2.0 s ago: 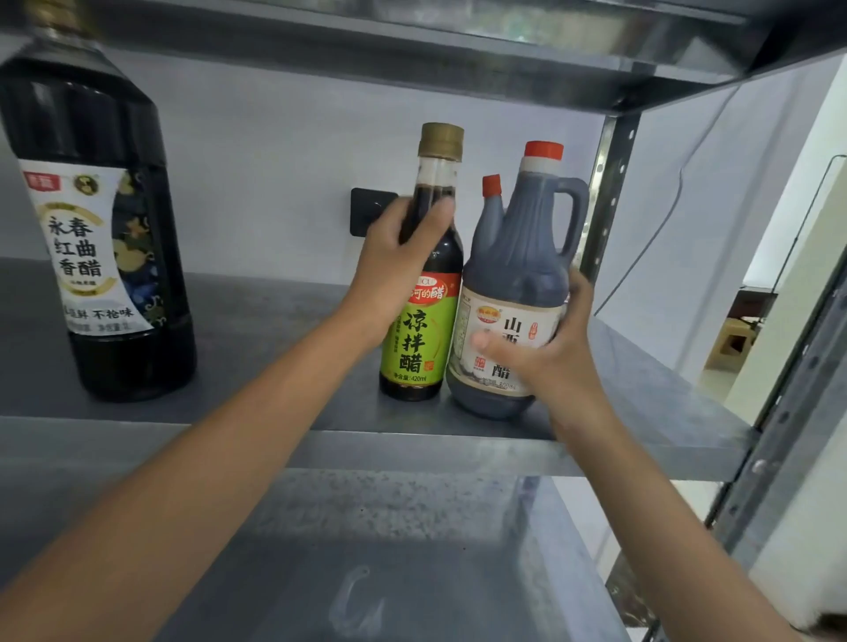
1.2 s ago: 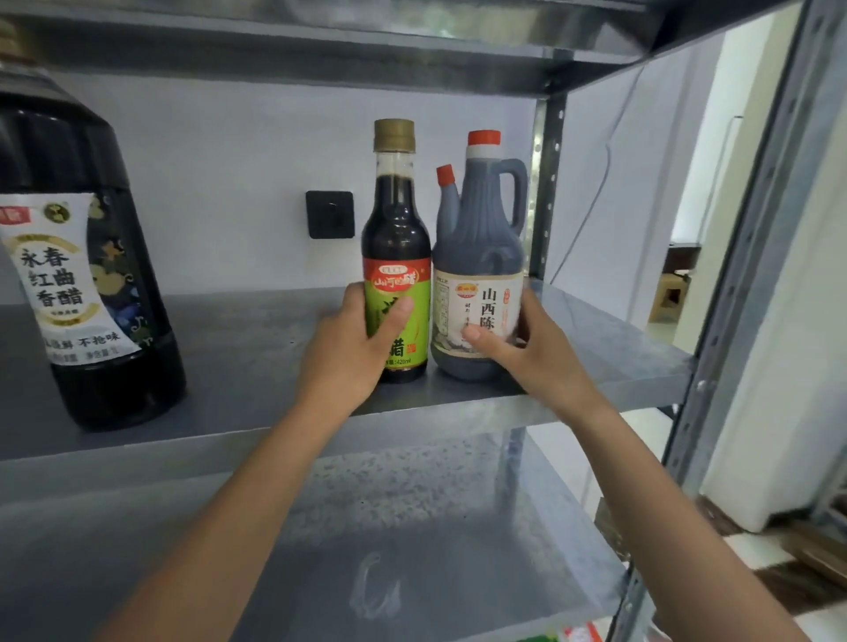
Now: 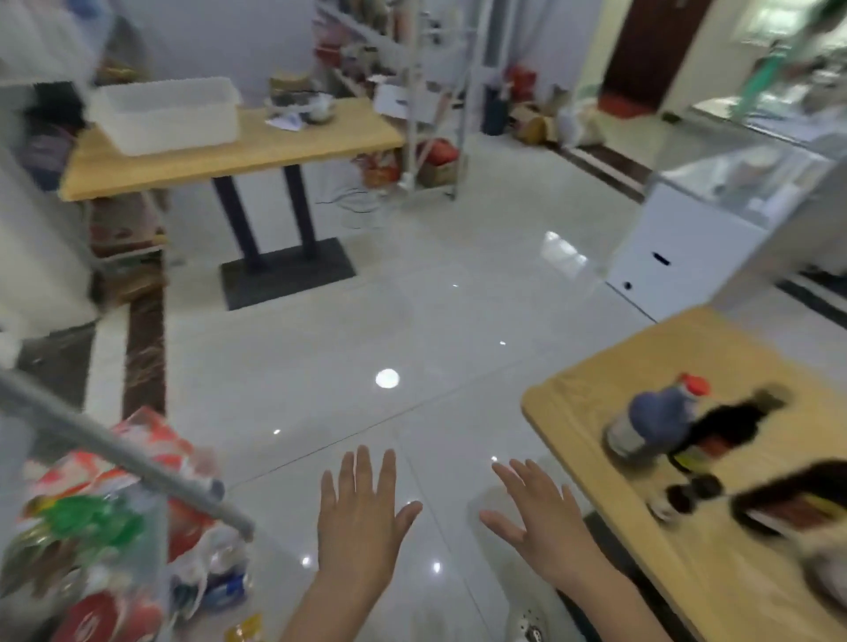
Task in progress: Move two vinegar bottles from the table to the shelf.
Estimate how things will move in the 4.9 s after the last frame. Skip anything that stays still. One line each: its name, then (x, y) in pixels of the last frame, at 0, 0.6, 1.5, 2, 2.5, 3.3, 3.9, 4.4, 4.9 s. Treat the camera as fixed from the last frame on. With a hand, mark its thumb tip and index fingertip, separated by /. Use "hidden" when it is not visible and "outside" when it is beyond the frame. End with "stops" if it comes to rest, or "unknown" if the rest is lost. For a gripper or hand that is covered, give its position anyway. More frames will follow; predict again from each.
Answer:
orange-capped Danyu vinegar bottle: (794, 503) (794, 503) (804, 507) (841, 520) (681, 426) outside hidden hidden hidden
red-capped vinegar jug: (828, 577) (828, 577) (832, 603) outside (796, 494) (218, 353) outside hidden hidden
left hand: (414, 478)/(383, 475) (737, 535)/(720, 471) outside outside (735, 399)/(706, 375) outside unknown
right hand: (489, 511)/(495, 455) (826, 597)/(844, 573) outside outside outside (57, 291)/(121, 286) unknown

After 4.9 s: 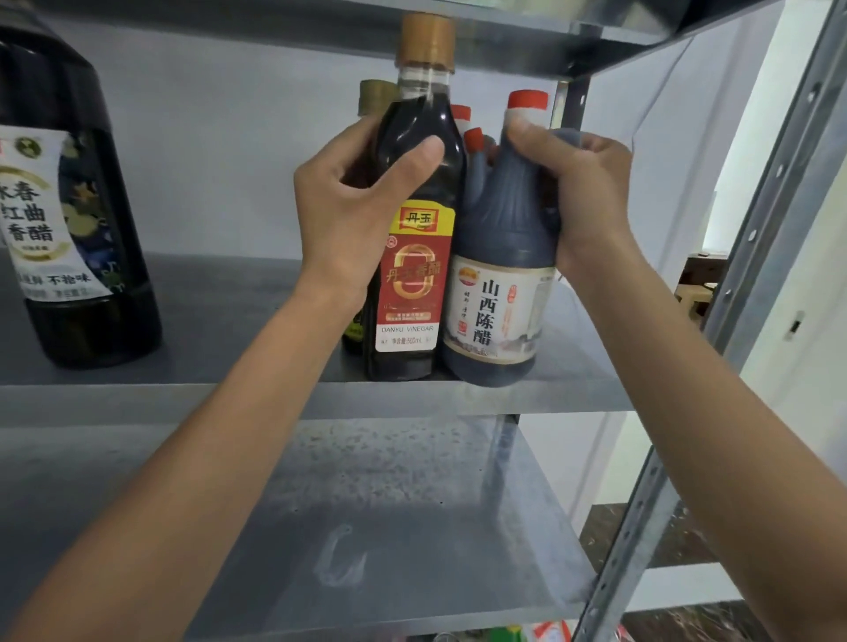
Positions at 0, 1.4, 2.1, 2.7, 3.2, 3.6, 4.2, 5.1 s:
orange-capped Danyu vinegar bottle: (414, 225) (358, 149) stops
red-capped vinegar jug: (504, 258) (527, 254) stops
left hand: (435, 141)/(423, 125) (402, 386)/(350, 318) outside unknown
right hand: (499, 129)/(515, 150) (474, 365)/(513, 327) outside unknown

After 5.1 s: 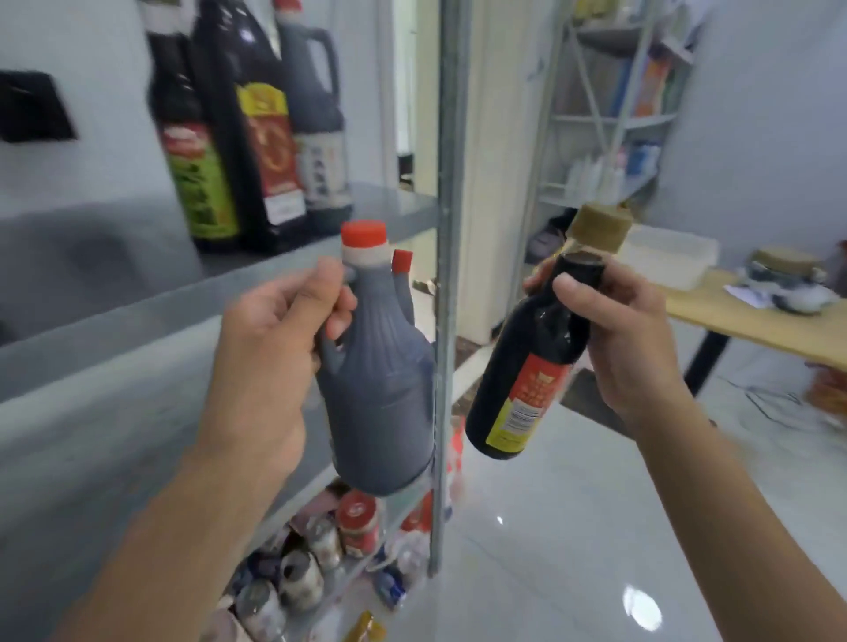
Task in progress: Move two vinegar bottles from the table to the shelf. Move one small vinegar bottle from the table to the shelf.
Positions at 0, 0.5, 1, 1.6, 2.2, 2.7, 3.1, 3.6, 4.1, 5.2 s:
red-capped vinegar jug: (377, 377) (248, 156) (145, 131) (150, 140) (111, 139) (113, 140) (115, 137) (113, 151) stops
CUCU vinegar bottle with red and yellow label: (536, 351) (356, 160) (282, 132) (241, 136) (216, 118) (217, 128) (216, 129) (218, 143) stops
left hand: (334, 253)/(358, 287) outside outside (117, 72)/(88, 17) (207, 239)/(80, 192) (191, 248)/(76, 188) (188, 246)/(82, 194) (353, 561)/(328, 501) outside outside
right hand: (553, 284)/(545, 275) (339, 71)/(332, 81) (252, 25)/(250, 39) (190, 22)/(193, 18) (197, 151)/(256, 95) (225, 215)/(258, 155) (231, 238)/(259, 172) (413, 507)/(418, 476) outside unknown

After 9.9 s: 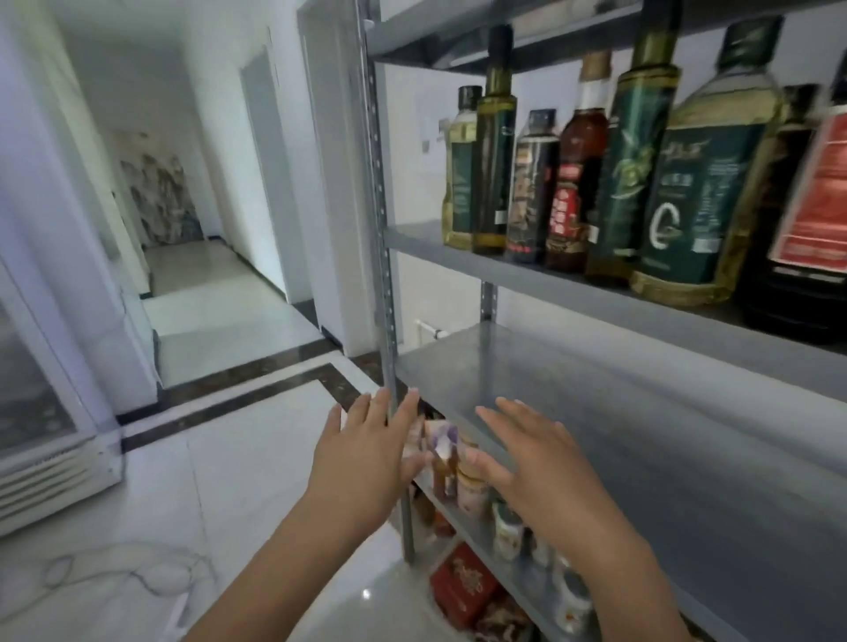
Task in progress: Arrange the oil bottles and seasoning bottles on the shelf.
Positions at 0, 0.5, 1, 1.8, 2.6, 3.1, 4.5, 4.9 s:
green-label camellia oil bottle: (459, 172) (459, 172) (459, 172) (460, 167) (432, 164) (405, 161) (360, 158) (361, 158)
left hand: (433, 439)/(421, 371) (378, 321)/(377, 282) (390, 280)/(399, 250) (470, 209)/(465, 180) (446, 203)/(451, 170) (396, 187)/(399, 172) (385, 201)/(376, 171) (392, 209)/(378, 173)
right hand: (467, 440)/(474, 393) (407, 313)/(427, 282) (399, 278)/(425, 249) (469, 236)/(494, 199) (470, 231)/(509, 197) (412, 210)/(444, 172) (383, 219)/(409, 182) (387, 223)/(413, 182)

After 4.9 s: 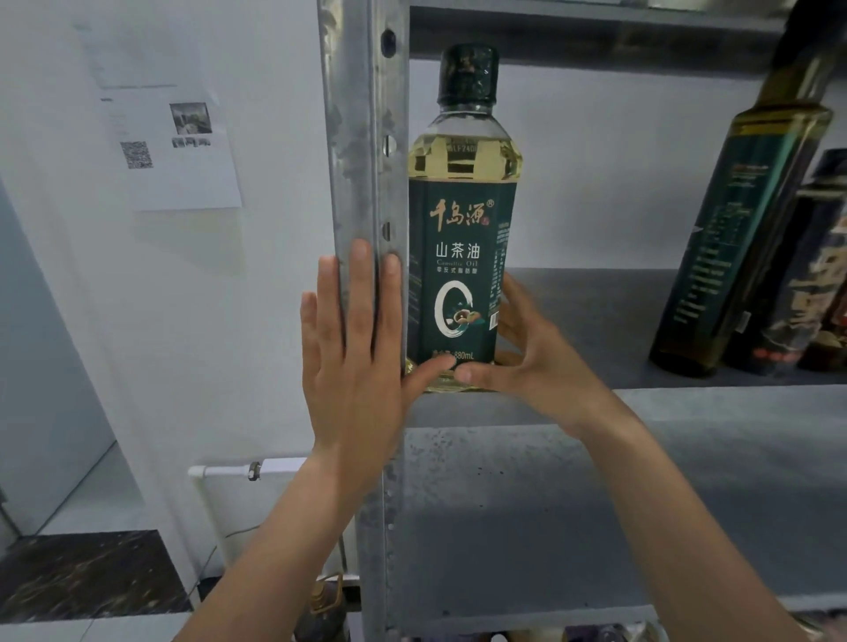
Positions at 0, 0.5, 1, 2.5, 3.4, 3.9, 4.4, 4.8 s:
green-label camellia oil bottle: outside outside outside outside outside outside (788, 306) (654, 233)
left hand: (453, 343)/(380, 255) (456, 382)/(386, 257) (447, 373)/(402, 273) (696, 406)/(632, 370) (693, 416)/(632, 371) (662, 421)/(627, 365) (505, 436)/(507, 386) (497, 439)/(490, 387)
right hand: (450, 380)/(476, 267) (446, 395)/(473, 265) (450, 392)/(477, 272) outside outside outside (713, 484)/(725, 353) (589, 396)/(615, 290)

